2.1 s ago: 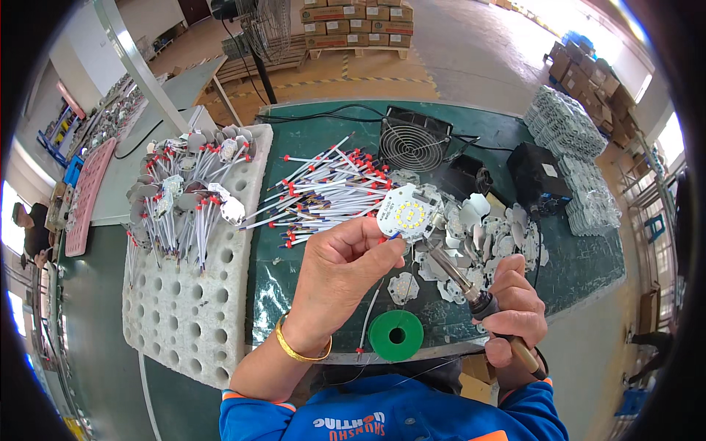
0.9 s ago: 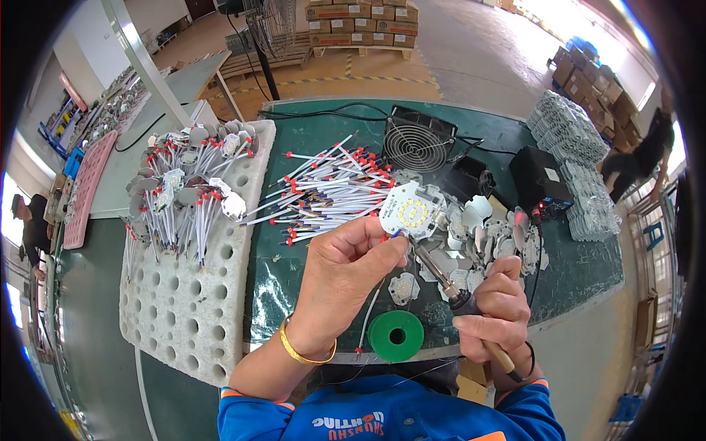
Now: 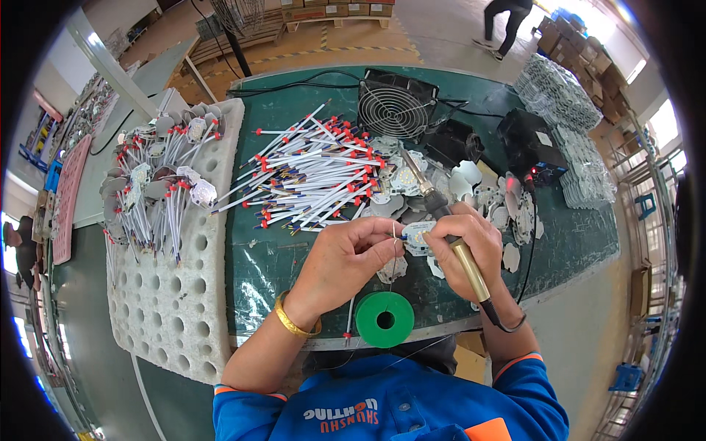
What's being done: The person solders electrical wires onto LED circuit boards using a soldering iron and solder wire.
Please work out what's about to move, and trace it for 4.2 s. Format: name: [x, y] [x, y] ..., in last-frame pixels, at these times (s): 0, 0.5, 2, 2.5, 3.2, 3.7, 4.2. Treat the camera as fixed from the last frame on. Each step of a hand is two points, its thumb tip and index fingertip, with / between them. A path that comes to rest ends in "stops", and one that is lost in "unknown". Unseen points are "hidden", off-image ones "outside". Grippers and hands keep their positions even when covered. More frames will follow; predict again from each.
soldering iron: [443, 215] [447, 224] [447, 227] [462, 226] [475, 307] [475, 309] [470, 311]
white LED board with wire lead: [419, 234] [419, 240] [419, 243] [407, 242] [409, 244] [416, 247] [417, 249]
left hand: [397, 241]/[400, 229] [402, 250]/[409, 240] [399, 245]/[405, 239] [385, 245]/[388, 238] [379, 252]/[381, 238] [381, 253]/[383, 238] [382, 256]/[384, 243]
right hand: [431, 233]/[438, 229] [422, 244]/[440, 248] [423, 244]/[441, 250] [436, 263]/[454, 248] [472, 328]/[469, 332] [474, 324]/[467, 336] [462, 339]/[462, 341]

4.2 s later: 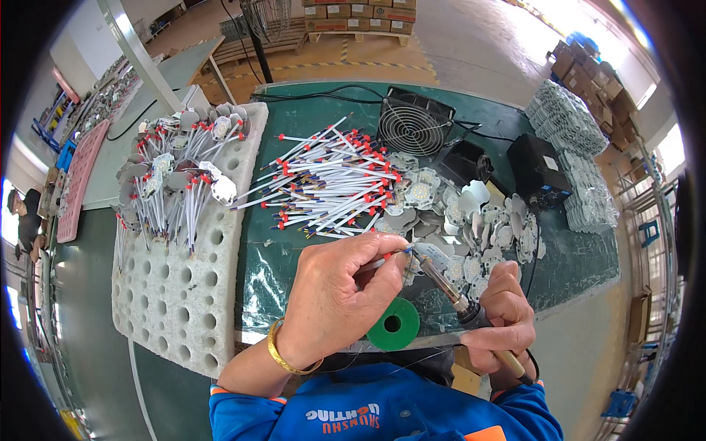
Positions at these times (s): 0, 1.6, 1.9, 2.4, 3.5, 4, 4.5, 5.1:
soldering iron: [473, 316] [473, 301] [473, 300] [475, 291] [446, 239] [440, 236] [416, 272] [451, 251]
white LED board with wire lead: [428, 256] [427, 242] [426, 243] [423, 241] [424, 268] [400, 245] [375, 239] [367, 236]
white LED board: [399, 275] [399, 275] [399, 275] [399, 275] [399, 275] [399, 275] [397, 273] [412, 262]
left hand: [396, 259]/[398, 248] [394, 247]/[396, 234] [392, 246]/[395, 232] [389, 243]/[396, 233] [403, 255]/[406, 257] [378, 234]/[378, 256] [352, 244]/[369, 269] [372, 267]/[357, 266]
right hand: [464, 342]/[464, 344] [470, 324]/[465, 327] [468, 325]/[466, 325] [471, 310]/[471, 308] [436, 260]/[445, 250] [425, 246]/[432, 238] [404, 292]/[404, 270] [433, 266]/[437, 254]

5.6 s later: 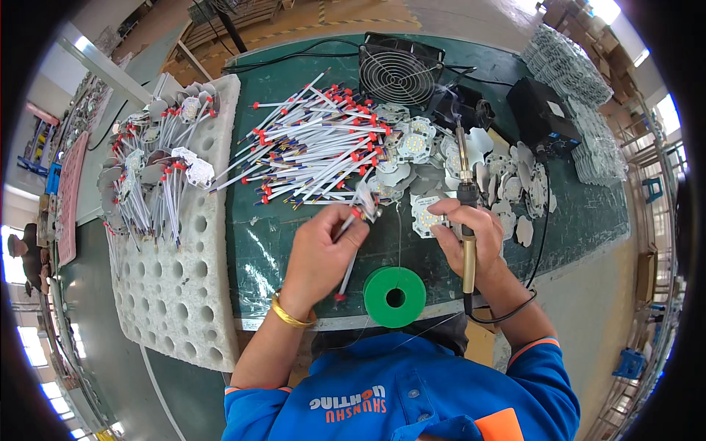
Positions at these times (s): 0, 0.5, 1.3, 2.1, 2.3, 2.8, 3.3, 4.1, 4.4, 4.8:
soldering iron: [468, 203] [460, 196] [472, 160] [486, 157] [483, 157] [478, 164] [473, 174] [471, 174] [469, 174] [468, 169]
white LED board with wire lead: [365, 200] hidden hidden [359, 168] [359, 168] [366, 174] [364, 174] [364, 183] [366, 184] [373, 179]
white LED board: [427, 215] [423, 217] [421, 182] [443, 172] [441, 175] [439, 181] [433, 188] [436, 191] [434, 193] [431, 197]
white wire with red plug: [350, 265] [332, 230] [341, 210] [378, 227] [374, 233] [394, 207] [396, 204] [392, 206] stops
left hand: [366, 229]/[355, 225] [321, 196]/[331, 192] [351, 186]/[352, 165] [393, 195]/[403, 182] [394, 198]/[404, 191] [396, 200]/[412, 205] [392, 197]/[406, 207] [403, 211]/[398, 203] stops
right hand: [436, 221]/[455, 213] [432, 216]/[448, 210] [434, 185]/[454, 171] [443, 177]/[468, 163] [442, 179]/[464, 165] [439, 182]/[460, 173] [439, 193]/[452, 188] [438, 190]/[450, 185] stops

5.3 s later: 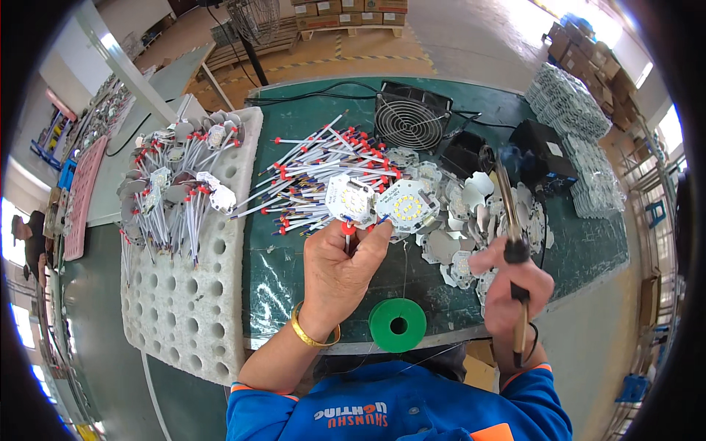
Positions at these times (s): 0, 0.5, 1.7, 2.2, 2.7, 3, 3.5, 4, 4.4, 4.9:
soldering iron: [516, 254] [490, 306] [475, 303] [458, 302] [483, 281] [462, 203] [455, 220] [458, 224] [460, 227] [501, 278]
white LED board with wire lead: [350, 200] [347, 207] [349, 216] [348, 210] [356, 201] [388, 217] [379, 210] [383, 216] [383, 217] [359, 210]
white LED board: [405, 205] [410, 209] [415, 214] [408, 208] [410, 207] [434, 233] [429, 237] [432, 238] [431, 240] [417, 239]
white wire with red plug: [373, 226] [377, 233] [370, 254] [373, 238] [380, 227] hidden hidden hidden hidden hidden
left hand: [384, 228]/[376, 246] [391, 236]/[385, 244] [392, 245]/[388, 247] [388, 234]/[384, 250] [390, 226]/[385, 248] [411, 246]/[408, 255] [399, 235]/[411, 224] [403, 241]/[412, 231] [403, 243]/[410, 229] [386, 246]/[393, 225]
right hand: [501, 300]/[502, 270] [490, 339]/[488, 321] [477, 319]/[473, 317] [459, 309]/[449, 314] [482, 295]/[477, 296] [441, 229]/[456, 217] [436, 238]/[446, 238] [434, 240]/[446, 242] [433, 242]/[451, 245] [504, 328]/[502, 295]

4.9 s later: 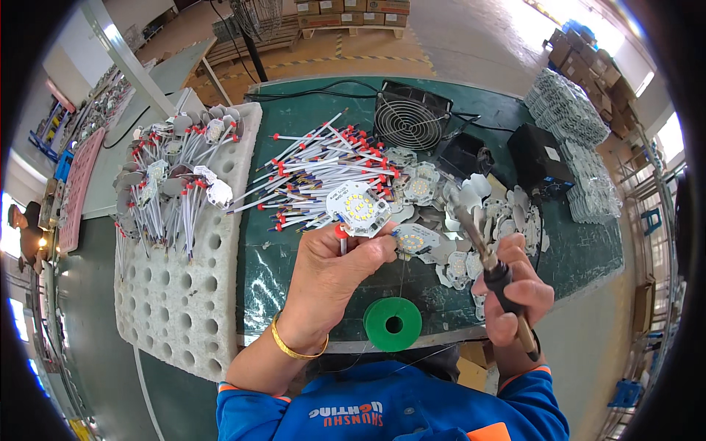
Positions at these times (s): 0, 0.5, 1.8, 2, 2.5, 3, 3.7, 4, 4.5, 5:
soldering iron: [498, 279] [479, 308] [471, 261] [457, 232] [444, 237] [440, 233] [453, 231] [452, 230] [460, 221] [500, 206]
white LED board with wire lead: [357, 208] [359, 221] [363, 212] [369, 215] [369, 209] [374, 222] [320, 207] [341, 219] [356, 249] [368, 244]
white LED board: [415, 238] [423, 246] [416, 243] [421, 245] [421, 260] [418, 256] [335, 199] [358, 214] [373, 244] [387, 246]
white LED board: hidden hidden hidden hidden hidden hidden [429, 244] [429, 244] [434, 244] [447, 216]
white wire with red plug: hidden [391, 247] [361, 282] [368, 280] [398, 260] [364, 246] [328, 230] [342, 240] hidden hidden
white wire with red plug: hidden hidden hidden hidden hidden hidden [362, 236] [356, 245] [346, 259] [355, 263]
left hand: [384, 245]/[391, 224] [393, 256]/[400, 238] [383, 239]/[394, 230] [386, 240]/[399, 230] [401, 241]/[406, 244] [395, 238]/[398, 267] [348, 230]/[345, 229] [356, 241]/[353, 242] [348, 266]/[359, 257] [370, 275]/[374, 262]
right hand: [500, 328]/[499, 296] [482, 320]/[481, 328] [466, 274]/[469, 274] [438, 260]/[450, 245] [432, 263]/[443, 255] [428, 253]/[440, 245] [436, 258]/[444, 244] [442, 253]/[442, 240] [455, 245]/[454, 231] [466, 223]/[485, 211]

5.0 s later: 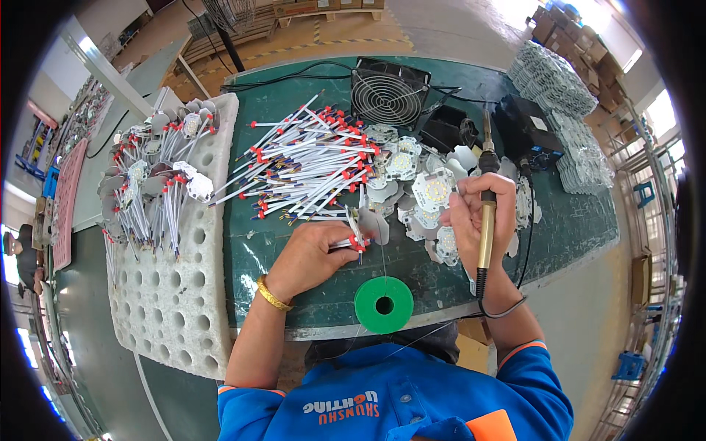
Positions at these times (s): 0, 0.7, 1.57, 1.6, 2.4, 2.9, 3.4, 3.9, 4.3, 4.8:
soldering iron: [489, 176] [457, 166] [444, 172] [444, 172] [431, 180] [441, 175] [437, 177] [453, 176] [494, 249] [465, 282]
white LED board with wire lead: [354, 225] [329, 173] [339, 193] [338, 194] [336, 195] [329, 218] [326, 211] [313, 205] [283, 219] [286, 232]
white LED board: [374, 225] hidden [355, 180] [355, 180] [353, 180] [349, 193] [351, 189] [338, 185] [308, 189] [308, 193]
white LED board: [434, 190] [404, 192] [408, 190] [407, 190] [394, 206] [401, 193] [398, 200] [388, 194] [371, 189] [378, 196]
white wire with red plug: hidden [351, 242] [363, 233] [362, 233] [360, 229] [359, 221] [360, 223] [351, 220] [332, 227] [336, 237]
white wire with red plug: [342, 245] [364, 246] [383, 222] [383, 222] [378, 227] [383, 211] [383, 216] [373, 214] [358, 214] [363, 221]
left hand: [359, 256]/[362, 243] [363, 197]/[376, 195] [377, 210]/[394, 215] [377, 210]/[394, 214] [375, 209]/[385, 215] [382, 222]/[378, 207] [388, 220]/[383, 219] [377, 217]/[372, 219] [362, 218]/[355, 220] [368, 225]/[363, 230]
right hand: [454, 197]/[472, 183] [421, 199]/[447, 175] [409, 202]/[434, 181] [409, 202]/[434, 181] [397, 217]/[421, 192] [409, 207]/[432, 181] [406, 214]/[430, 185] [412, 217]/[438, 188] [528, 307]/[495, 266] [474, 290]/[464, 307]

